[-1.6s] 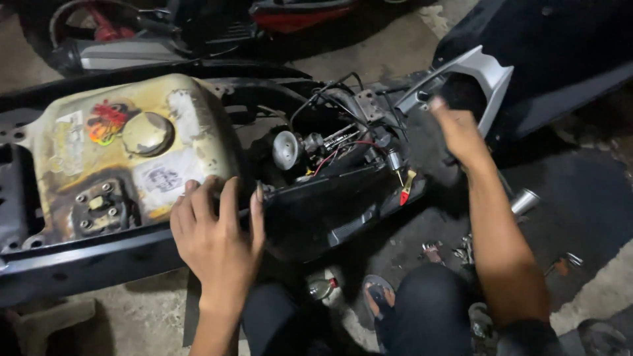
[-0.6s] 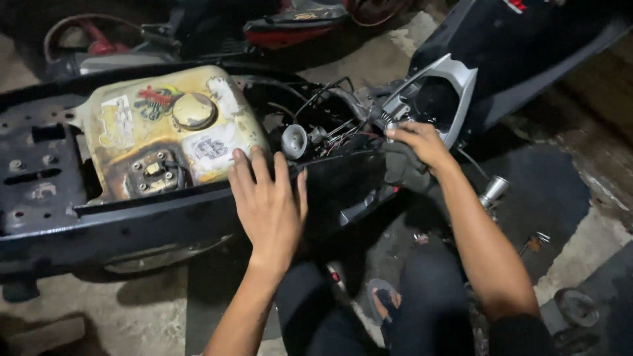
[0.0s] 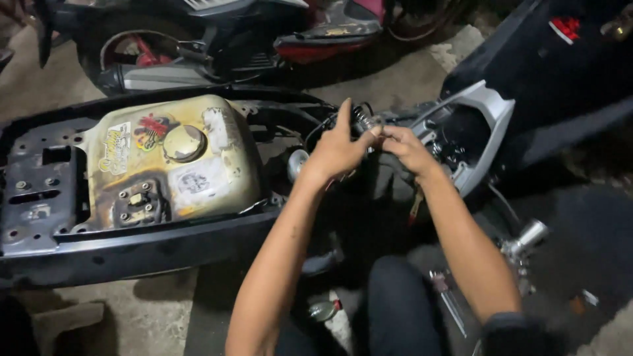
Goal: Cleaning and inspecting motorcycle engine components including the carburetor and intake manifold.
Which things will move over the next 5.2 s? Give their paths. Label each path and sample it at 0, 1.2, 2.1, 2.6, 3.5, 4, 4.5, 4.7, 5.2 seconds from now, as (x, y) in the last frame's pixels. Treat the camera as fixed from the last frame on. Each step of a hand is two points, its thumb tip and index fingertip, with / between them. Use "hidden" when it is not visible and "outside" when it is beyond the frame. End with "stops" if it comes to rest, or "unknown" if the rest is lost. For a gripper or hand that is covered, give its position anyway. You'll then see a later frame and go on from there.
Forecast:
dark grey rag: (394, 178) (367, 128) (365, 118) (370, 125) (370, 141) (373, 135) (370, 137) (366, 145) (385, 146)
throttle slide with spring and cap: (367, 121) (352, 106) (345, 107) (351, 113) (350, 120) (348, 124) (337, 110) (337, 110) (325, 105)
left hand: (377, 132)/(348, 104) (356, 124)/(346, 121) (354, 120)/(344, 131) (362, 125)/(353, 138) (353, 120)/(333, 129) (365, 128)/(346, 104) (354, 118)/(334, 97) (352, 118)/(334, 97) (343, 109)/(321, 93)
right hand: (378, 142)/(370, 137) (373, 121)/(363, 118) (365, 111)/(353, 125) (374, 117)/(363, 119) (377, 119)/(361, 125) (377, 127)/(366, 135) (369, 106)/(367, 122) (364, 138)/(364, 125) (395, 138)/(395, 132)

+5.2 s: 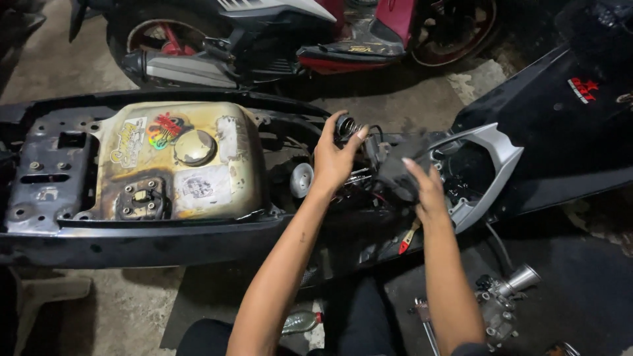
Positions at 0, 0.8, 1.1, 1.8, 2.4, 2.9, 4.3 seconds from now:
dark grey rag: (400, 170) (423, 198) (420, 202) (402, 203) (400, 208) (377, 209) (377, 209)
throttle slide with spring and cap: (351, 128) (341, 95) (349, 113) (384, 160) (388, 166) (385, 166) (356, 157)
left hand: (367, 132)/(346, 113) (348, 77)/(326, 73) (362, 101)/(346, 90) (405, 163)/(369, 132) (375, 147)/(377, 156) (372, 139)/(377, 148) (369, 157)/(342, 142)
right hand: (410, 164)/(411, 158) (437, 187)/(427, 190) (434, 186)/(428, 181) (388, 188)/(390, 168) (382, 187)/(384, 174) (372, 193)/(381, 177) (371, 195)/(377, 183)

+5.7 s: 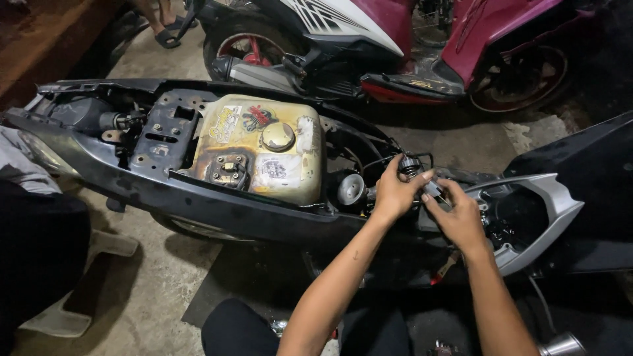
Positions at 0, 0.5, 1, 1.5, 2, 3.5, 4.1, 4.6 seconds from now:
dark grey rag: (427, 220) (427, 220) (427, 220) (427, 220) (427, 220) (458, 205) (460, 223) (450, 218)
throttle slide with spring and cap: (421, 178) (424, 176) (423, 177) (422, 173) (419, 174) (467, 176) (469, 202) hidden
left hand: (432, 176)/(404, 159) (429, 176)/(408, 159) (427, 171)/(411, 158) (426, 173)/(409, 161) (421, 165)/(406, 156) (448, 194)/(435, 172) (445, 234)/(442, 221) (441, 233)/(441, 220)
right hand: (425, 200)/(435, 184) (424, 195)/(434, 180) (425, 195)/(433, 185) (423, 193)/(435, 177) (423, 192)/(428, 183) (467, 183)/(469, 179) (468, 202)/(468, 201) (460, 204)/(446, 214)

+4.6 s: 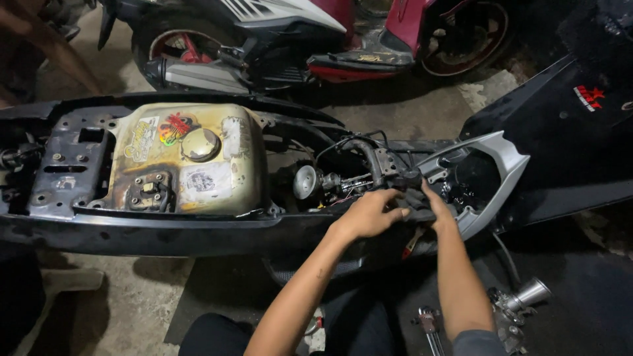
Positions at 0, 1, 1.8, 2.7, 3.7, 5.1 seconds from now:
dark grey rag: (410, 195) (393, 186) (365, 180) (339, 154) (200, 133) (207, 132)
left hand: (402, 213)/(402, 199) (403, 178)/(388, 152) (351, 166)/(351, 171) (348, 185)/(340, 160) (234, 154)/(194, 123) (234, 153)/(195, 124)
right hand: (423, 175)/(412, 185) (410, 170)/(409, 154) (377, 170)/(366, 188) (349, 161)/(349, 138) (304, 154)/(302, 135) (313, 166)/(324, 173)

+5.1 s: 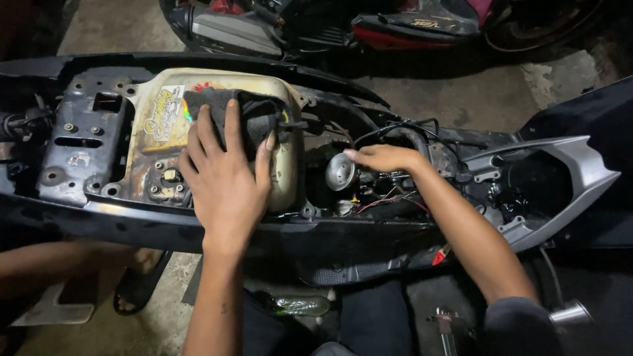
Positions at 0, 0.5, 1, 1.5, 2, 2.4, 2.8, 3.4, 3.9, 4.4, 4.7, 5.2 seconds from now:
dark grey rag: (242, 117) (241, 118) (241, 117) (241, 118) (234, 132) (225, 163) stops
carburetor with yellow knob and intake manifold: (353, 173) (351, 174) (360, 157) (406, 131) (449, 156) (407, 237) (395, 264) (366, 277) (372, 284) (373, 281) (377, 276) (395, 249)
left hand: (270, 142)/(228, 105) (271, 142)/(229, 105) (273, 144)/(232, 105) (272, 144)/(230, 107) (274, 150)/(239, 113) (411, 293)/(369, 201) (401, 293)/(366, 225) (390, 301)/(332, 248) (397, 300)/(339, 258) (389, 300)/(339, 242) (404, 294)/(340, 242) (412, 273)/(356, 227)
right hand: (351, 154)/(361, 160) (363, 185)/(345, 161) (368, 171)/(359, 148) (412, 150)/(417, 117) (446, 170)/(440, 157) (424, 225)/(425, 189) (437, 244)/(409, 211) (412, 306)/(422, 288) (407, 287)/(411, 275) (412, 293)/(411, 282) (426, 282)/(415, 285) (457, 229)/(450, 197)

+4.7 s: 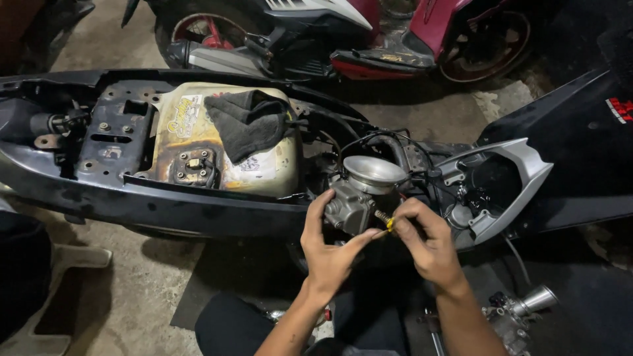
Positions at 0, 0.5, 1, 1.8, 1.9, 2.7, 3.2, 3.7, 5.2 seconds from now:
carburetor with yellow knob and intake manifold: (360, 199) (372, 187) (396, 206) (392, 195) (394, 194) (391, 179) (389, 176) (389, 191) (379, 257)
left hand: (382, 233)/(331, 192) (387, 212)/(342, 176) (390, 231)/(353, 178) (387, 251)/(376, 210) (396, 265)/(384, 217) (405, 240)/(382, 195) (400, 233)/(377, 191) (386, 262)/(372, 213) (337, 227)/(371, 207)
right hand: (397, 219)/(390, 226) (421, 191)/(415, 172) (397, 194)/(390, 189) (419, 213)/(412, 207) (422, 214)/(414, 208) (435, 224)/(426, 216) (425, 201)/(414, 192) (422, 188)/(410, 178) (372, 263)/(380, 272)

